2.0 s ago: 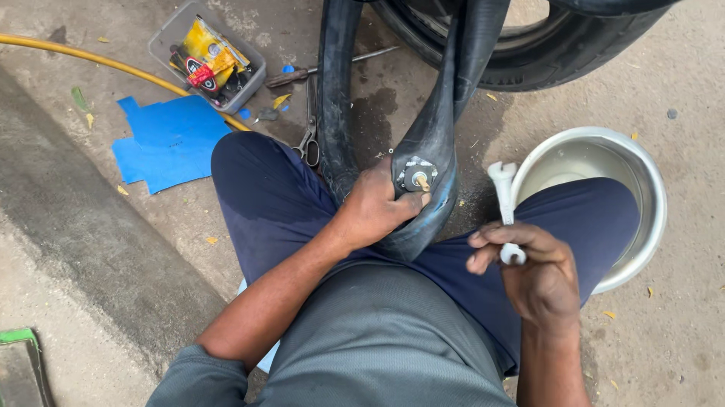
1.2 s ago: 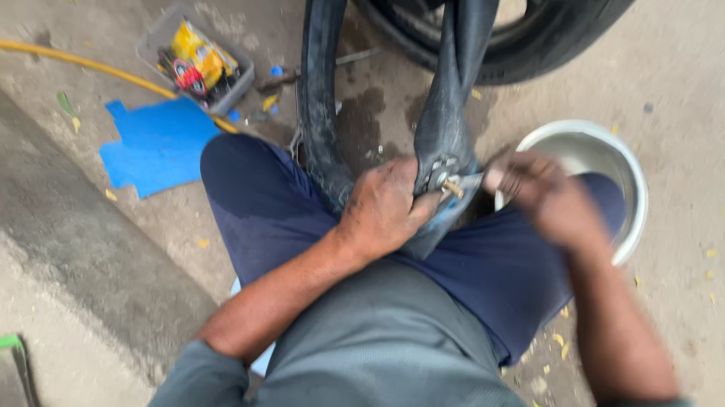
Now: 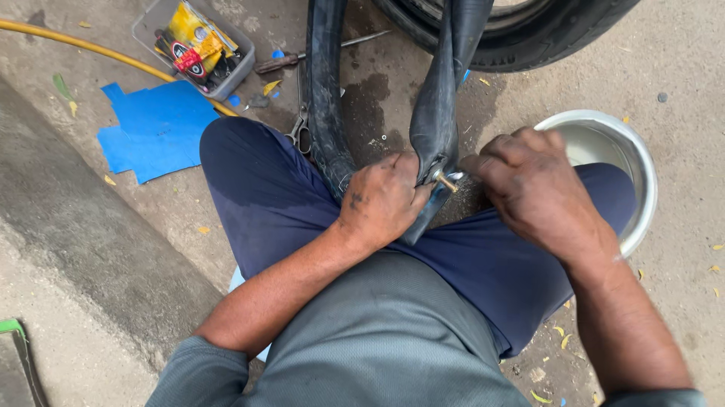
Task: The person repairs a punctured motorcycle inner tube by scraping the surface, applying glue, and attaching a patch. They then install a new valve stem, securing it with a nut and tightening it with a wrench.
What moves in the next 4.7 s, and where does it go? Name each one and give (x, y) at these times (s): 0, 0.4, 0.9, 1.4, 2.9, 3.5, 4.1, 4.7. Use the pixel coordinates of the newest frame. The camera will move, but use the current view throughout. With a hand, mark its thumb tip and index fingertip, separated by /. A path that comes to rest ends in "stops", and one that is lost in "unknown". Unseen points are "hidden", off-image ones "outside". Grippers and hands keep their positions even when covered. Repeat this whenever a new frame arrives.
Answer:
black rubber inner tube: (434, 122) (440, 116) (462, 114) (460, 112) (435, 107) (428, 100) (420, 103) (423, 94)
silver open-ended wrench: (464, 173) (467, 182) (454, 208) (501, 166) (480, 145) (448, 192) (454, 157) (461, 190)
left hand: (431, 187)/(411, 171) (434, 187)/(421, 163) (451, 179)/(444, 166) (449, 180)/(435, 167) (444, 136)/(438, 168) (429, 123)/(447, 139) (425, 135)/(430, 166) (423, 126)/(450, 139)
right hand: (478, 184)/(461, 161) (455, 179)/(475, 170) (412, 255)/(439, 234) (528, 146)/(517, 161) (501, 118)/(504, 117) (451, 195)/(454, 192) (469, 150)/(480, 144) (469, 193)/(462, 209)

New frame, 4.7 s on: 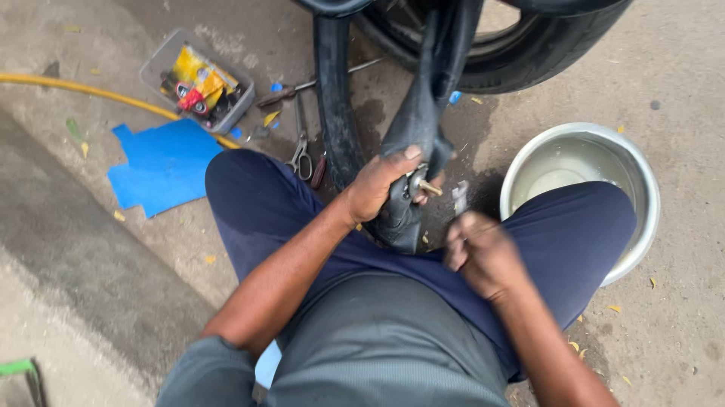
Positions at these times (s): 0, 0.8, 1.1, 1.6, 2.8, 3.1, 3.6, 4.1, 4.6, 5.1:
silver open-ended wrench: (461, 210) (441, 185) (438, 187) (444, 182) (464, 175) (455, 174) (458, 173) (459, 194) (455, 166) (435, 215)
left hand: (418, 152)/(446, 162) (433, 144)/(440, 180) (437, 147)/(439, 179) (437, 146)/(440, 177) (431, 147)/(442, 170) (432, 147)/(443, 159) (441, 145)/(449, 160) (424, 143)/(444, 158) (425, 144)/(442, 148) (415, 144)/(434, 158)
right hand: (468, 212)/(463, 228) (477, 175)/(458, 169) (459, 182)/(455, 171) (467, 172)/(462, 168) (474, 184)/(492, 171) (486, 175)/(486, 163) (468, 186)/(477, 177) (458, 193)/(456, 207) (457, 181)/(483, 168) (444, 207)/(431, 242)

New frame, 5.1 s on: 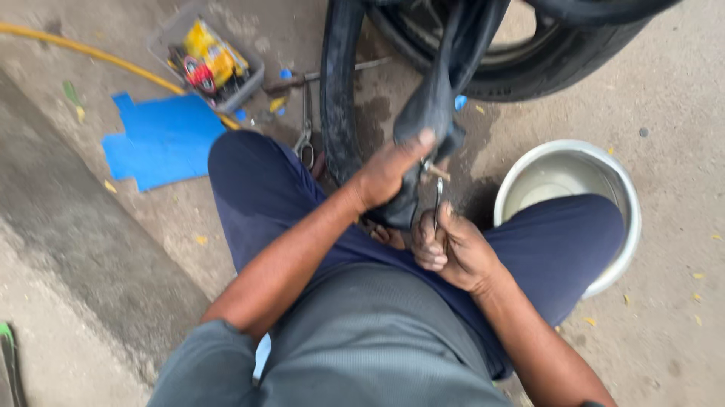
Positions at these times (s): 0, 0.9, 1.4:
silver open-ended wrench: (437, 210) (455, 159) (427, 199)
left hand: (428, 137)/(443, 154) (433, 135)/(445, 145) (436, 150)/(445, 143)
right hand: (447, 203)/(430, 237) (463, 170)/(486, 152) (433, 185)/(434, 206)

